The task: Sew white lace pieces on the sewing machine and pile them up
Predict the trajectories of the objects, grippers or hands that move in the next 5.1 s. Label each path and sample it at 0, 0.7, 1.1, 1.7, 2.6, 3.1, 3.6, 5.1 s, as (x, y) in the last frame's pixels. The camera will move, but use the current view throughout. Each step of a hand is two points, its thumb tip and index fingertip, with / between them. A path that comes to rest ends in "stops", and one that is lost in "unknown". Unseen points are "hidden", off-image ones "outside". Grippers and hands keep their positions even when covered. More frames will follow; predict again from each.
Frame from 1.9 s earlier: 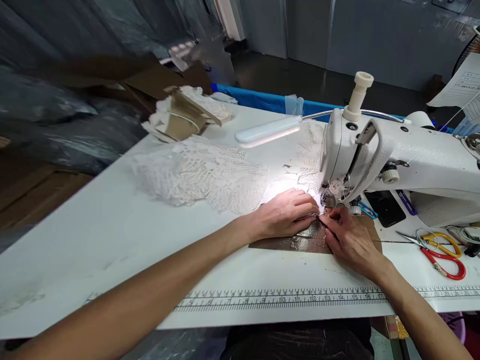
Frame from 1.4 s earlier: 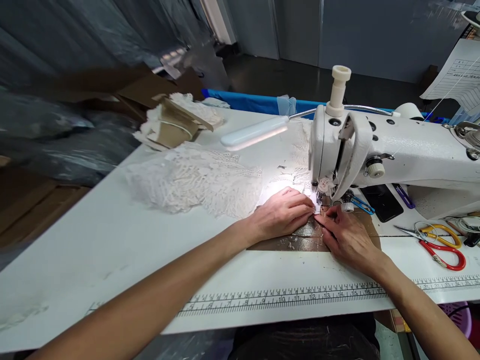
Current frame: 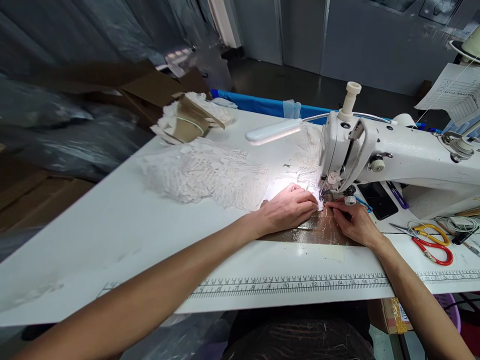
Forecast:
white lace piece: (315, 198) (311, 195) (310, 192) (309, 191) (311, 196) stops
blue thread snips: (364, 204) (362, 220) hidden hidden hidden (363, 214) stops
left hand: (316, 208)/(316, 211) (317, 201)/(314, 196) (315, 200)/(314, 191) (314, 199)/(313, 189) (311, 212)/(311, 211) (315, 202)/(316, 205) (315, 207)/(312, 210) (315, 207)/(313, 211)
right hand: (335, 210)/(324, 208) (353, 214)/(357, 222) (328, 202)/(333, 209) (318, 201)/(325, 204) (348, 215)/(348, 215) (326, 218)/(318, 210) (326, 221)/(316, 214) (330, 215)/(317, 209)

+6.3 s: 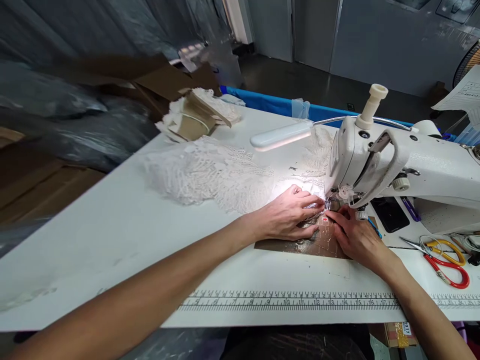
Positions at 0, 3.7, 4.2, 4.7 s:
white lace piece: (315, 205) (279, 205) (279, 205) (277, 197)
left hand: (318, 223)/(321, 214) (308, 158)/(319, 161) (282, 170)/(281, 173) (272, 176)/(278, 170)

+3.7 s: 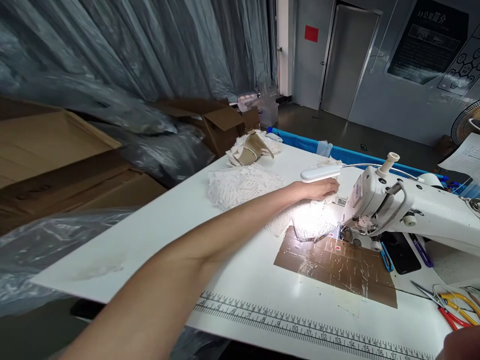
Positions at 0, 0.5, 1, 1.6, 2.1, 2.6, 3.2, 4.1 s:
white lace piece: (313, 222) (313, 222) (304, 219) (305, 220) (304, 221) (313, 228) (315, 236) (315, 232)
left hand: (328, 189)/(337, 193) (309, 197)/(307, 200) (303, 201)/(307, 197) (308, 202)/(309, 198) (309, 202)/(307, 195) (314, 210)/(317, 202) (321, 225)/(329, 219) (321, 220)/(310, 224)

